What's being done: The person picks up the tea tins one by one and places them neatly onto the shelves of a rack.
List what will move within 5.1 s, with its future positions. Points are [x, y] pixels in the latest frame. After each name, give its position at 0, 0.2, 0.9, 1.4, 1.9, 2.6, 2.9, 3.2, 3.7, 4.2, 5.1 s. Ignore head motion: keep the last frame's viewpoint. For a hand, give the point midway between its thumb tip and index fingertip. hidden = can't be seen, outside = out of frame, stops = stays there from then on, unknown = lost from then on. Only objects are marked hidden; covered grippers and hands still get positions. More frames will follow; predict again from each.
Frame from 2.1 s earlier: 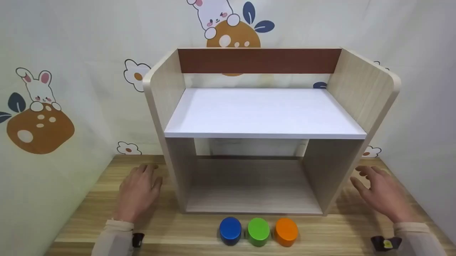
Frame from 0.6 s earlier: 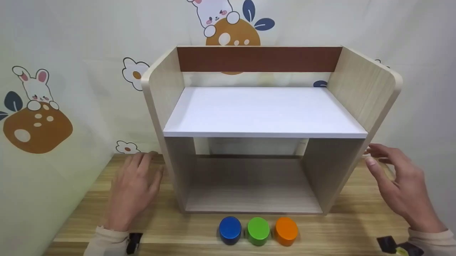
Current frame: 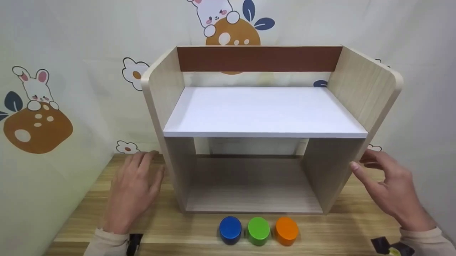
left hand: [157, 162] [158, 162] [158, 162] [159, 162] [159, 162] [162, 165] [162, 165] [167, 166] [186, 174] [207, 184] [224, 198]
right hand: [352, 159] [347, 161] [339, 167] [337, 169] [337, 168] [338, 168] [337, 167] [337, 168] [338, 169] [339, 167] [340, 165]

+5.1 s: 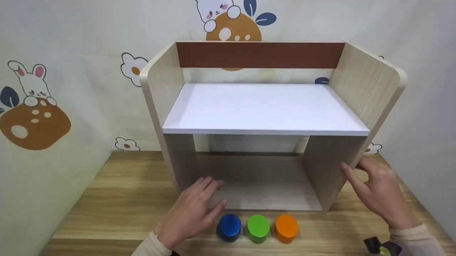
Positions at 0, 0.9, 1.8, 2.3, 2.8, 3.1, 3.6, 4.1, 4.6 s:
blue round tea tin: [229, 228] [229, 228] [229, 228] [229, 227] [229, 227] [229, 227] [228, 226] [227, 224] [222, 216]
left hand: [223, 195] [234, 210] [233, 226] [234, 229] [233, 231] [233, 231] [233, 231] [231, 229] [226, 221]

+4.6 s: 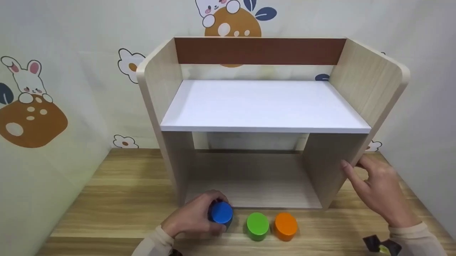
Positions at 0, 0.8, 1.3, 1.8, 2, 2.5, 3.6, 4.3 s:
blue round tea tin: [221, 214] [223, 187] [221, 179] [216, 179] [215, 177] [215, 178] [217, 182] [217, 183]
left hand: [225, 219] [225, 191] [222, 182] [216, 180] [215, 182] [215, 181] [218, 185] [218, 186]

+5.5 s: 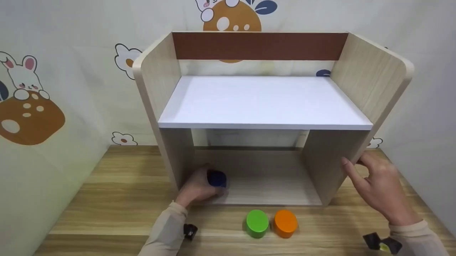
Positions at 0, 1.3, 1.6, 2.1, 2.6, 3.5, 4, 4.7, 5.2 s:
left hand: [218, 184] [217, 173] [223, 175] [241, 187] [253, 199] [262, 216] [263, 225] [263, 231] [259, 234]

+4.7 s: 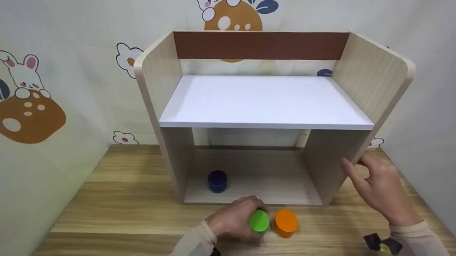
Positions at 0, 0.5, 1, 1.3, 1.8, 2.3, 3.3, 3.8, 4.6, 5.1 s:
green round tea tin: [259, 223] [258, 224] [258, 221] [256, 214] [254, 200] [257, 189] [257, 181] stops
left hand: [263, 230] [260, 233] [258, 230] [256, 222] [255, 207] [256, 193] [257, 185] [255, 185] stops

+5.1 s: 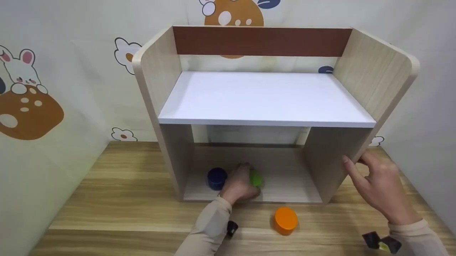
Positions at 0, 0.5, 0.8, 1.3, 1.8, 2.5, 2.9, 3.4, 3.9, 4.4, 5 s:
left hand: [252, 185] [255, 183] [254, 179] [260, 177] [275, 190] [289, 212] [292, 223] [290, 228] stops

